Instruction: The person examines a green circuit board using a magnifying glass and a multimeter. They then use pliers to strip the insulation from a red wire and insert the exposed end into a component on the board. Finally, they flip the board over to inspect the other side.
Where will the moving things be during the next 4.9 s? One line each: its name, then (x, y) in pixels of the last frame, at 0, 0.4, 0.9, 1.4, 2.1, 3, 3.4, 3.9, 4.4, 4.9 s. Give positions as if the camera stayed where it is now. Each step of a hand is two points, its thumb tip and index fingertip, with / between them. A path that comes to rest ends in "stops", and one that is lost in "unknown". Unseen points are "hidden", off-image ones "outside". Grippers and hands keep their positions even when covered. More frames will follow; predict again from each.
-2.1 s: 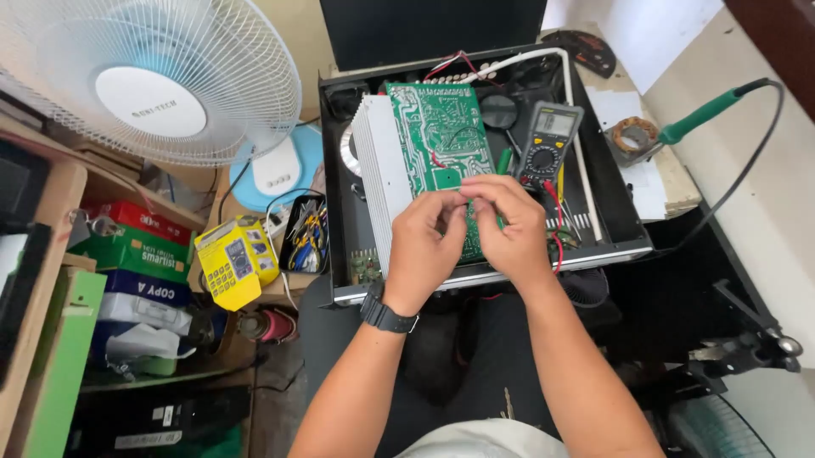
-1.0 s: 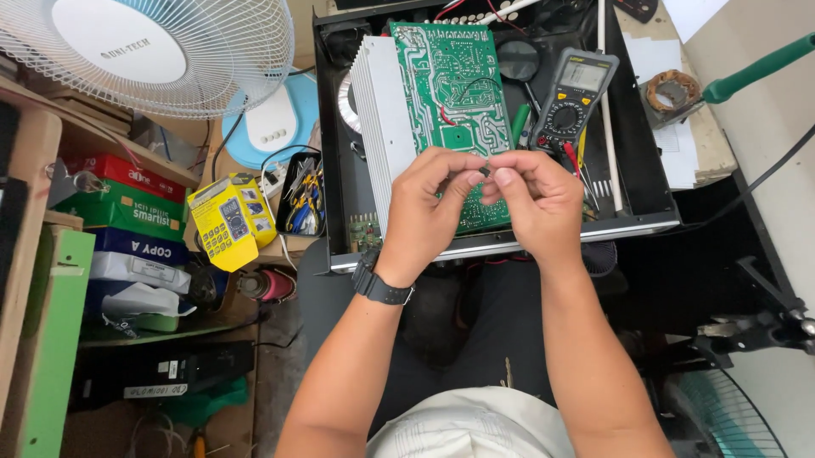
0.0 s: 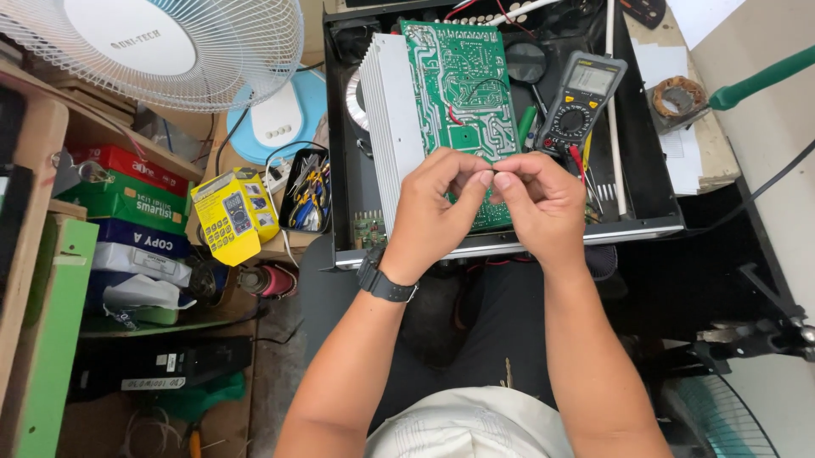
small black electronic component: (493, 170) hidden hidden hidden hidden (475, 157) (479, 154) hidden hidden hidden
black magnifying glass: (526, 62) (526, 62) (526, 62) (525, 46) hidden (530, 131) (529, 147) (517, 160) (505, 165) (486, 164)
left hand: (486, 173)/(491, 168) (466, 158)/(470, 157) (469, 176)/(476, 178) (471, 175)/(476, 185) (458, 165)/(463, 151) (471, 166)/(472, 146) (468, 160)/(466, 152) (468, 137)/(473, 116) (464, 143)/(469, 123) (482, 154)/(474, 123)
right hand: (500, 171)/(498, 166) (522, 76)/(521, 64) (532, 73)/(534, 73) (520, 89)/(525, 72) (557, 53)/(569, 38) (567, 150)/(567, 136) (565, 156)/(564, 148) (556, 159)/(551, 148) (555, 168)/(547, 145) (541, 172)/(535, 149)

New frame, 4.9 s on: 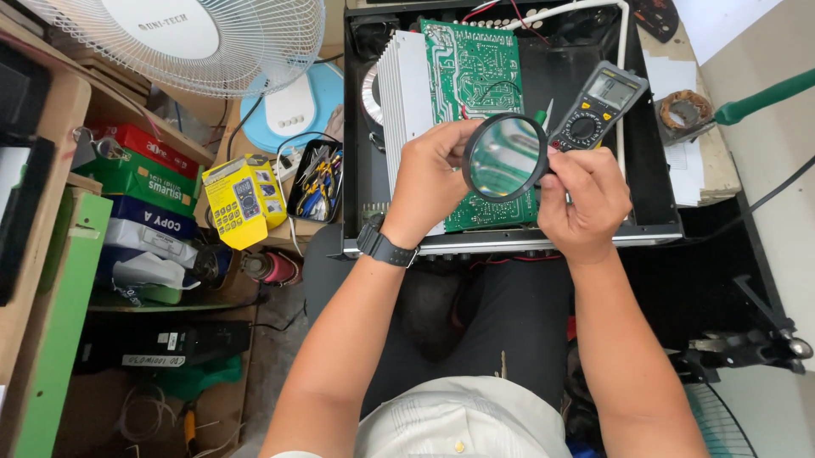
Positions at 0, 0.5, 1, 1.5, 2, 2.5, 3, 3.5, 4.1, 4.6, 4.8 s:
black magnifying glass: (506, 158) (501, 168) (506, 132) (488, 124) (473, 111) (471, 122) (477, 120) (480, 126) stops
left hand: (495, 152)/(490, 122) (495, 156)/(487, 124) (469, 121)/(478, 94) (457, 114)/(460, 92) (463, 119)/(460, 96) (459, 117)/(458, 97) (463, 121)/(458, 102) (463, 118)/(460, 98) (456, 118)/(460, 99) stops
right hand: (551, 172)/(546, 151) (550, 175)/(545, 148) (556, 144)/(552, 115) (547, 132)/(540, 100) (528, 116)/(522, 95) (527, 124)/(519, 100) (533, 123)/(526, 99) (537, 127)/(527, 102) stops

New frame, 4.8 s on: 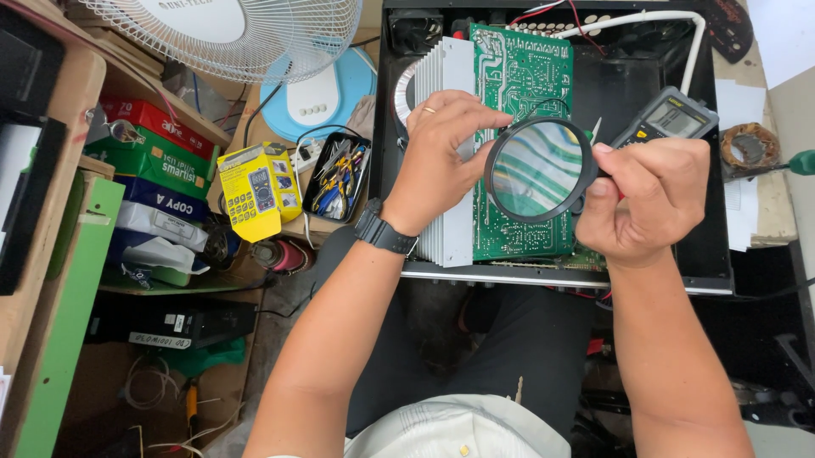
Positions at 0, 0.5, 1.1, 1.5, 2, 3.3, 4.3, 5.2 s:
black magnifying glass: (539, 169) (538, 170) (539, 169) (539, 170) (542, 171) (551, 185) stops
right hand: (607, 183)/(598, 149) (607, 183)/(597, 149) (608, 182)/(599, 148) (607, 182)/(598, 148) (610, 184)/(601, 150) (622, 192)/(611, 157) (619, 191)/(609, 157) (613, 192)/(604, 157)

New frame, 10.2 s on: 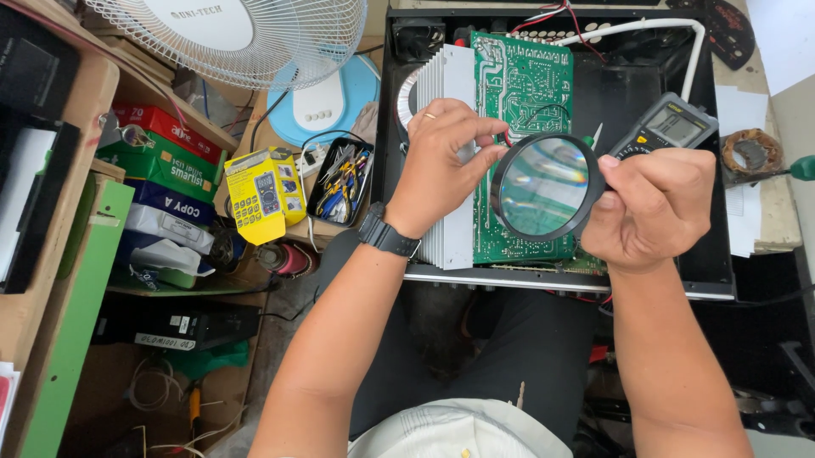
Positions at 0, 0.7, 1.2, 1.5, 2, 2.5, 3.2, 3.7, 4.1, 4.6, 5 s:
small black electronic component: (499, 137) (499, 138) (499, 137) (499, 137) (500, 136) (501, 139) (506, 140) (502, 136) (508, 138) (513, 171) (517, 198)
black magnifying glass: (545, 187) (544, 186) (545, 186) (545, 186) (552, 147) (682, 28) (593, 82) (580, 94) (585, 102) stops
left hand: (504, 151)/(506, 134) (503, 150)/(505, 134) (503, 150)/(507, 133) (502, 150)/(506, 133) (498, 149)/(505, 130) (506, 148)/(505, 135) (507, 151)/(508, 131) (506, 148)/(504, 129) (510, 151)/(508, 131) (537, 183)/(537, 163) (526, 228)/(526, 225)
right hand: (612, 196)/(605, 159) (612, 196)/(603, 160) (614, 195)/(603, 160) (612, 194)/(604, 159) (616, 165)/(610, 130) (728, 62)/(723, 40) (638, 71)/(628, 65) (622, 108)/(618, 96) (593, 60)/(585, 47) (530, 165)/(530, 155) (530, 224)/(523, 216)

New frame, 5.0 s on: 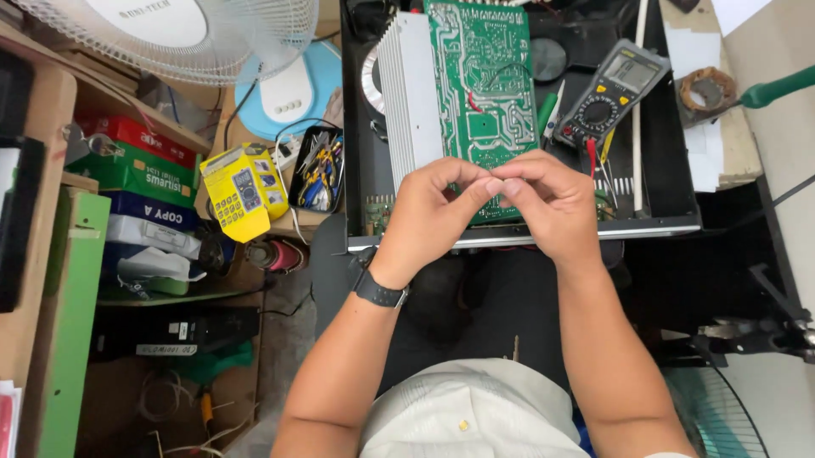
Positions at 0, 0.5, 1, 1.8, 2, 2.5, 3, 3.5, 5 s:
small black electronic component: (488, 155) (496, 186) (509, 236) (528, 309) (534, 340) (547, 210) (531, 181) hidden (488, 230)
red and black multimeter test leads: (592, 163) (592, 163) (577, 202) (563, 239) (585, 274) (525, 297) (534, 262) (548, 283) (565, 233)
left hand: (497, 181)/(498, 179) (485, 181)/(495, 189) (509, 194)/(509, 191) (520, 305)/(523, 302) (533, 338)/(533, 337) (539, 220)/(548, 221) (526, 194)/(544, 186) (453, 212)/(455, 212) (476, 232)/(484, 224)
right hand: (503, 180)/(496, 173) (503, 185)/(500, 178) (554, 180)/(552, 172) (521, 275)/(516, 274) (578, 264)/(562, 264) (487, 331)/(469, 340) (469, 289)/(487, 285) (462, 320)/(441, 326) (493, 231)/(495, 221)

